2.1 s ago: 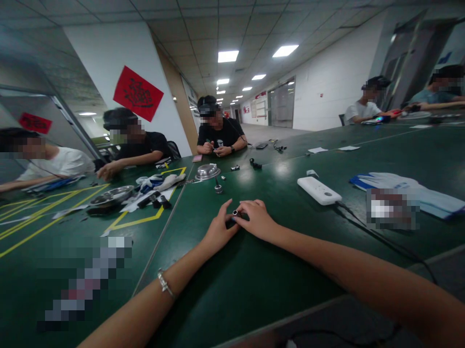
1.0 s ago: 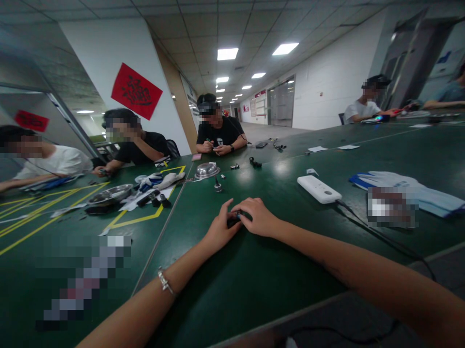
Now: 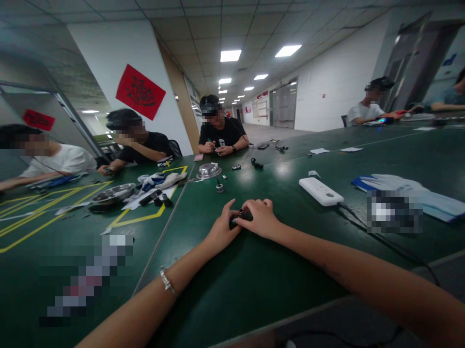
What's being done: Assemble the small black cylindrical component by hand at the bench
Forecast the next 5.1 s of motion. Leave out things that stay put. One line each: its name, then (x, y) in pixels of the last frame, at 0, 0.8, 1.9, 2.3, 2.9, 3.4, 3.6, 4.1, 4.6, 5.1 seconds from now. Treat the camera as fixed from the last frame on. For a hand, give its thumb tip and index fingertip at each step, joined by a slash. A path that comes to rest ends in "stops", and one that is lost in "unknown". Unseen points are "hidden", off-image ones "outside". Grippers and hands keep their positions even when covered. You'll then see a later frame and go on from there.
black cylindrical component: (236, 217) (202, 209) (162, 203) (158, 204) (151, 206) stops
black cylindrical component: hidden hidden hidden hidden hidden (212, 209) (225, 211) (238, 218) (234, 217) (233, 219)
left hand: (241, 225)/(236, 199) (206, 211)/(207, 207) (158, 200)/(154, 194) (172, 201)/(171, 198) (194, 202)/(194, 203) (216, 209)/(213, 207) (230, 211)/(228, 209) (243, 225)/(244, 215) (237, 221)/(235, 208) (240, 226)/(234, 201)
right hand: (236, 219)/(243, 212) (244, 209)/(244, 195) (245, 207)/(242, 199) (244, 211)/(240, 202) (243, 220)/(237, 213) (244, 219)/(238, 211) (242, 220)/(235, 210) (241, 220)/(238, 213) (247, 209)/(245, 206) (243, 216)/(239, 213)

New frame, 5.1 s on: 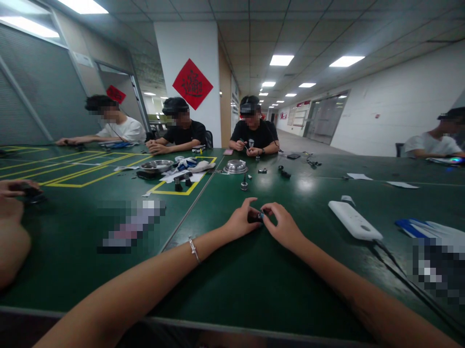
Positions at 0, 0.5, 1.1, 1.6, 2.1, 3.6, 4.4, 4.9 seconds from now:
left hand: (259, 225)/(258, 200) (261, 231)/(262, 203) (262, 231)/(263, 207) (261, 232)/(264, 207) (261, 231)/(265, 210) (261, 221)/(267, 214) (177, 188)/(175, 175) (181, 186)/(180, 177)
right hand: (266, 217)/(262, 213) (264, 218)/(257, 212) (265, 220)/(259, 214) (265, 220)/(257, 214) (262, 221)/(260, 211) (275, 206)/(273, 199) (272, 208)/(266, 203) (270, 209)/(265, 205)

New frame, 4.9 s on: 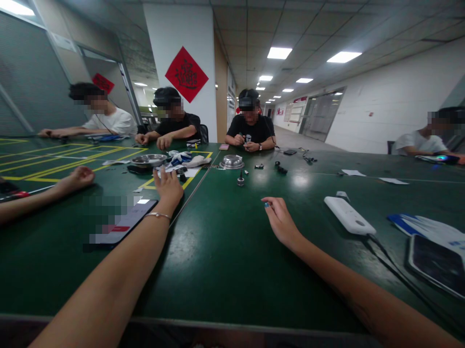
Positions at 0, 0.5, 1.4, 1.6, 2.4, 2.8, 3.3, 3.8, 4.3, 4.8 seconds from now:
black cylindrical component: hidden hidden hidden hidden (203, 184) (217, 191) (248, 210) (258, 216) (254, 214) (254, 215)
left hand: (175, 182)/(173, 172) (175, 180)/(179, 181) (199, 184)/(198, 184) (199, 183)/(200, 186) (205, 187)/(205, 185) (219, 193)/(217, 187) (251, 222)/(249, 194) (259, 229)/(260, 197) (260, 223)/(254, 192) (260, 224)/(255, 195)
right hand: (268, 205)/(262, 201) (268, 205)/(262, 200) (267, 207)/(262, 201) (265, 209)/(260, 203) (263, 212)/(257, 207) (262, 214)/(256, 209) (259, 216)/(254, 205) (260, 215)/(256, 210) (266, 208)/(261, 201) (263, 213)/(256, 208)

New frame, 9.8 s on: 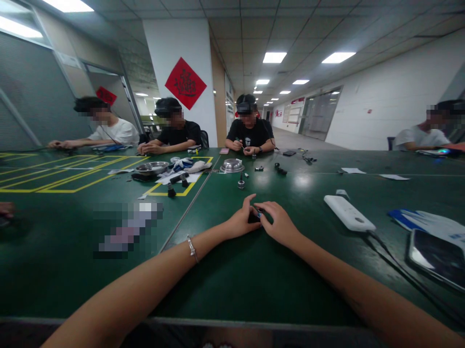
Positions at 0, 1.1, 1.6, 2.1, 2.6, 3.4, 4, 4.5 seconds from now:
black cylindrical component: (254, 216) (255, 216) (255, 216) (255, 216) (257, 215) (184, 180) hidden hidden
left hand: (261, 226)/(256, 196) (262, 225)/(259, 198) (261, 226)/(260, 198) (261, 226)/(259, 200) (261, 219)/(265, 211) (184, 184)/(183, 179) (188, 177)/(183, 171) (192, 180)/(193, 179)
right hand: (262, 216)/(254, 208) (262, 216)/(256, 200) (262, 215)/(259, 197) (261, 216)/(257, 201) (274, 201)/(273, 189) (271, 204)/(267, 194) (270, 205)/(265, 197) (267, 206)/(261, 199)

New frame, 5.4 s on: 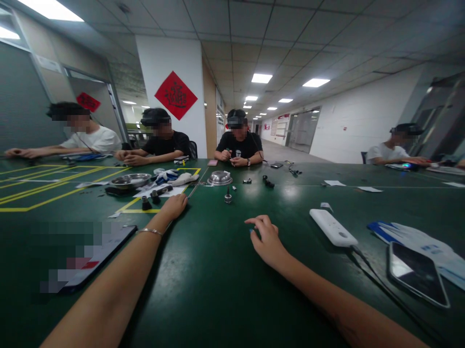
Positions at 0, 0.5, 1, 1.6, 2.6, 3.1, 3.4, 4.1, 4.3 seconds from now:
black cylindrical component: hidden (181, 201) (200, 201) hidden (225, 227) (234, 240) (234, 240) (232, 235) (231, 235)
left hand: (187, 200)/(186, 202) (186, 202)/(182, 201) (205, 198)/(201, 201) (231, 233)/(235, 221) (230, 229)/(231, 225) (240, 247)/(240, 227) (240, 246)/(241, 227) (238, 238)/(238, 223) (236, 238)/(237, 223)
right hand: (253, 232)/(245, 223) (251, 234)/(244, 225) (250, 235)/(244, 227) (257, 226)/(258, 210) (267, 213)/(267, 210) (253, 219)/(255, 230) (254, 221)/(255, 223) (253, 239)/(249, 238) (249, 257)/(243, 258)

